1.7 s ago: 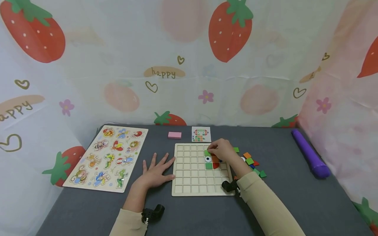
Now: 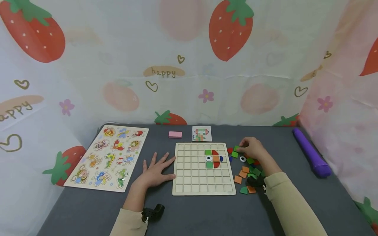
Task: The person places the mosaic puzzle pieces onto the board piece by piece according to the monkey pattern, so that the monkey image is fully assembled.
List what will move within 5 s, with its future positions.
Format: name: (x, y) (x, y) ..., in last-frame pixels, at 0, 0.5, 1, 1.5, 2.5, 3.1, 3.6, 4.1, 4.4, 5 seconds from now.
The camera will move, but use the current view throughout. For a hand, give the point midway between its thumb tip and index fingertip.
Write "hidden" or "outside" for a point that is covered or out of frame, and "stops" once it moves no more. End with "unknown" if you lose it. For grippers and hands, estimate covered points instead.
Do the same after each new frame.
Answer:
light green square tile: (237, 149) (235, 146) (221, 147) (210, 148) (201, 152) stops
right hand: (232, 147) (230, 145) (218, 144) (209, 145) (199, 149) (202, 148) (216, 148) (228, 150) (230, 151) (230, 153)

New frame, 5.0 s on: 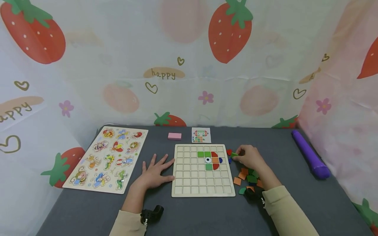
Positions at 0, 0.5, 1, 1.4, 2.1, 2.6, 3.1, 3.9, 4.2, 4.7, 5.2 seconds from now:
light green square tile: (234, 155) (225, 151) (210, 150) (199, 151) (194, 154) stops
right hand: (229, 154) (220, 148) (207, 147) (196, 148) (191, 150) (194, 148) (207, 146) (224, 147) (224, 148) (225, 149) (221, 145)

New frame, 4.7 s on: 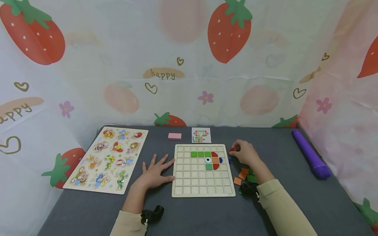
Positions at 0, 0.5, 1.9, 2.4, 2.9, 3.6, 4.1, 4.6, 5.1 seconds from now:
red quarter-circle tile: (233, 149) (228, 147) (186, 151) (188, 154) stops
right hand: (225, 148) (221, 145) (185, 147) (184, 149) (184, 150) (199, 150) (214, 152) (231, 157) (237, 166)

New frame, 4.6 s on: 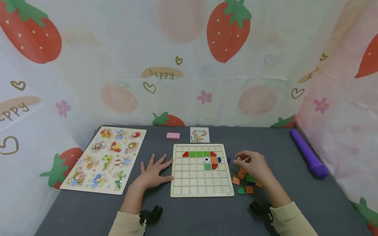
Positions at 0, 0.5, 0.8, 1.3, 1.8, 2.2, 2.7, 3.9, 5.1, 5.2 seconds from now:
orange square tile: (243, 170) (243, 170) (243, 170) (243, 168) (229, 162) (215, 158) (202, 156) (186, 160) stops
right hand: (229, 157) (235, 166) (236, 167) (236, 166) (224, 160) (212, 155) (198, 152) (183, 156) (219, 153) (222, 153)

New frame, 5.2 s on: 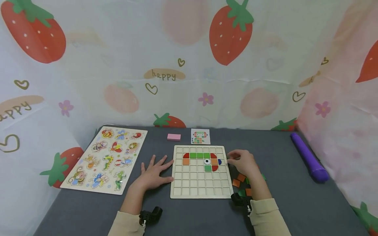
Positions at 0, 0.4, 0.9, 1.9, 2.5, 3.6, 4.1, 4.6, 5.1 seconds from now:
blue semicircle tile: hidden (230, 161) (230, 162) (218, 156) (187, 159) (181, 162) stops
right hand: (222, 155) (224, 157) (224, 158) (211, 154) (185, 155) (180, 158) (197, 156) (226, 154) (235, 157)

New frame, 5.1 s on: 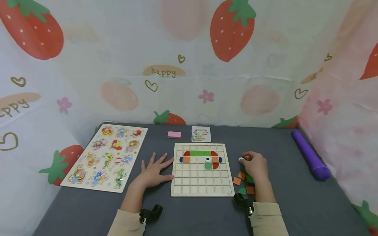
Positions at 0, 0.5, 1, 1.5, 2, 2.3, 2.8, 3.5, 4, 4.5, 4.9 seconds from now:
round white eye tile: (242, 160) (241, 160) (221, 156) (199, 157) (193, 159) stops
light green square tile: (250, 162) (250, 162) (250, 162) (250, 162) (250, 162) (250, 162) (250, 162) (250, 162) (249, 161) (249, 161) (241, 156)
right hand: (236, 154) (236, 156) (216, 152) (197, 154) (192, 156) (190, 155) (191, 156) (217, 154) (242, 155) (243, 158) (236, 156)

